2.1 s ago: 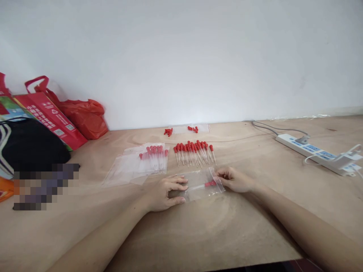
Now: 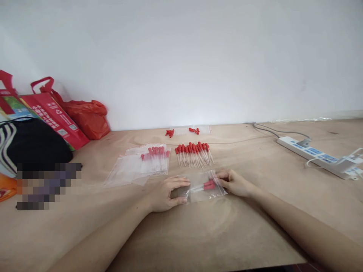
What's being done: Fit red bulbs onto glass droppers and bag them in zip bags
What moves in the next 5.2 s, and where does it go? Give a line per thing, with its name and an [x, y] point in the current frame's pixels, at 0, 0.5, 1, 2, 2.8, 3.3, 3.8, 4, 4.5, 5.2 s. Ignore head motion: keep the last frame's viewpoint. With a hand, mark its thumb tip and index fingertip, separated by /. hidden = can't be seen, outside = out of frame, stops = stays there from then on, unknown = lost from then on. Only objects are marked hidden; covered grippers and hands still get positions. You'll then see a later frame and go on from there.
glass dropper with red bulb: [210, 154] [209, 152] [228, 160] [202, 183] [201, 183] [201, 183] [201, 183] [201, 183] hidden hidden
glass dropper with red bulb: hidden hidden [208, 154] [208, 154] [210, 152] [232, 162] [217, 171] [217, 170] [206, 178] [202, 181]
right hand: [214, 180]/[213, 186] [206, 150]/[210, 146] [226, 156]/[230, 150] [211, 177]/[213, 183] [207, 150]/[209, 150] [233, 158]/[239, 153] [221, 164]/[225, 164] [222, 165]/[226, 166] [211, 172]/[215, 173] [210, 174]/[211, 175]

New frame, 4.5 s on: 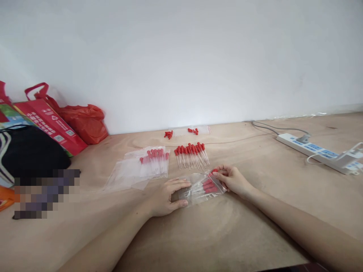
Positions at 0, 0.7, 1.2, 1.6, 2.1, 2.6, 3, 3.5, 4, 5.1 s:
clear zip bag: [203, 187] [204, 188] [204, 187] [203, 188] [205, 188] [204, 187] [204, 187] [203, 186] [203, 186] [146, 167]
glass dropper with red bulb: hidden [205, 153] [205, 153] [205, 152] [226, 158] [226, 166] [223, 167] [203, 181] [199, 180] hidden
left hand: [188, 204]/[193, 186] [188, 203]/[193, 186] [188, 204]/[193, 190] [185, 205]/[184, 196] [187, 204]/[189, 192] [187, 204]/[191, 189] [188, 204]/[192, 191] [187, 203]/[192, 187] [188, 203]/[193, 187] [149, 159]/[138, 152]
right hand: [212, 173]/[215, 173] [211, 175]/[212, 176] [214, 161]/[215, 162] [201, 150]/[204, 149] [227, 151]/[229, 144] [227, 164]/[233, 159] [225, 164]/[231, 161] [210, 175]/[210, 177] [208, 172]/[210, 176] [216, 173]/[216, 173]

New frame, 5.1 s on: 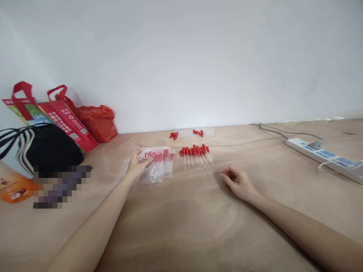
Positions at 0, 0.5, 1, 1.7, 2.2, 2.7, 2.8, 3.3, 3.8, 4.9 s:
clear zip bag: [121, 174] [129, 170] [156, 167] [202, 191] [203, 191] [204, 191] [204, 191] [207, 192] [208, 192] [209, 189]
glass dropper with red bulb: hidden hidden hidden hidden hidden hidden [210, 155] [210, 155] [209, 152] [222, 176]
left hand: [155, 158]/[145, 151] [132, 166]/[121, 165] [158, 160]/[156, 161] [200, 204]/[203, 186] [199, 202]/[202, 184] [196, 207]/[201, 187] [194, 211]/[200, 188] [192, 212]/[199, 192] [192, 212]/[196, 195] [192, 205]/[199, 190]
right hand: [221, 175]/[221, 175] [222, 176]/[221, 177] [221, 177]/[219, 178] [219, 190]/[213, 188] [222, 207]/[210, 193] [224, 208]/[210, 192] [224, 206]/[211, 192] [211, 156]/[213, 159] [203, 144]/[205, 146] [232, 164]/[233, 166]

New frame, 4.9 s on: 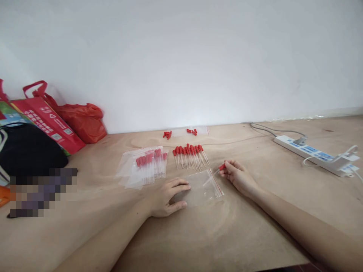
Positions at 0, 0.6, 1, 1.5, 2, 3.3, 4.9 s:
glass dropper with red bulb: [214, 175] [200, 187] stops
glass dropper with red bulb: [204, 154] [204, 154] [203, 152] [206, 150] [224, 165] [198, 185] hidden
glass dropper with red bulb: hidden hidden hidden hidden [204, 155] [213, 154] [208, 179]
right hand: [225, 162]/[225, 165] [213, 175]/[212, 178] [201, 149]/[202, 147] [204, 145]/[203, 144] [227, 161]/[231, 157] [211, 151]/[211, 145] [212, 176]/[213, 171]

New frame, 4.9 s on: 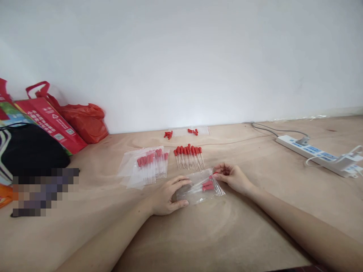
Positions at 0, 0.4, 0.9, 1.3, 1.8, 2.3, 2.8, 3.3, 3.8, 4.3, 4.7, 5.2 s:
glass dropper with red bulb: [209, 179] [199, 183] [198, 184] [198, 184] [198, 184] [198, 184] hidden hidden hidden hidden hidden hidden
glass dropper with red bulb: [201, 156] [201, 156] [201, 156] [211, 158] [228, 162] [221, 168] [210, 175] [199, 183] stops
glass dropper with red bulb: hidden hidden hidden hidden [199, 157] [199, 157] [199, 157] [199, 157] [199, 157] [202, 156] [226, 164] [215, 165]
left hand: [187, 204]/[193, 184] [186, 203]/[192, 185] [186, 204]/[185, 193] [187, 205]/[191, 189] [187, 204]/[191, 188] [187, 204]/[192, 188] [187, 204]/[192, 183] [187, 204]/[192, 185] [187, 204]/[193, 187] [187, 204]/[192, 187] [186, 203]/[192, 187] [187, 203]/[192, 181]
right hand: [213, 176]/[214, 171] [211, 175]/[213, 171] [200, 151]/[203, 148] unknown

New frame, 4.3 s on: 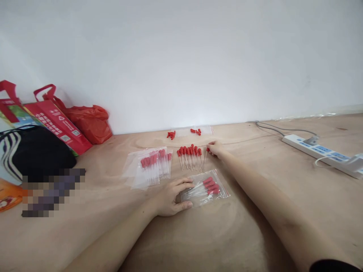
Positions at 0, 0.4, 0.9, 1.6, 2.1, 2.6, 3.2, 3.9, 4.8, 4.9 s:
clear zip bag: [206, 187] [206, 187] [206, 187] [205, 186] [206, 187] [210, 189] [224, 164] [224, 160] stops
clear zip bag: hidden hidden hidden [131, 168] [131, 168] [131, 168] [130, 167] [126, 151] [202, 193] [202, 193]
glass dropper with red bulb: [206, 156] [231, 165] [221, 166] [202, 182] [201, 183] hidden hidden hidden hidden hidden
left hand: [191, 205]/[197, 188] [191, 205]/[196, 188] [191, 204]/[196, 182] [192, 204]/[197, 180] [191, 204]/[197, 183] [193, 209]/[201, 191] [137, 160]/[132, 160] [131, 154]/[125, 152] [196, 216]/[203, 193] [196, 215]/[203, 192]
right hand: [205, 146]/[207, 148] [238, 151]/[238, 152] [228, 161]/[229, 160] [210, 177]/[206, 178] [211, 172]/[216, 173] [216, 182]/[221, 182] [225, 150]/[222, 151] [221, 163]/[217, 157] [197, 150]/[198, 152] [198, 148]/[199, 149]

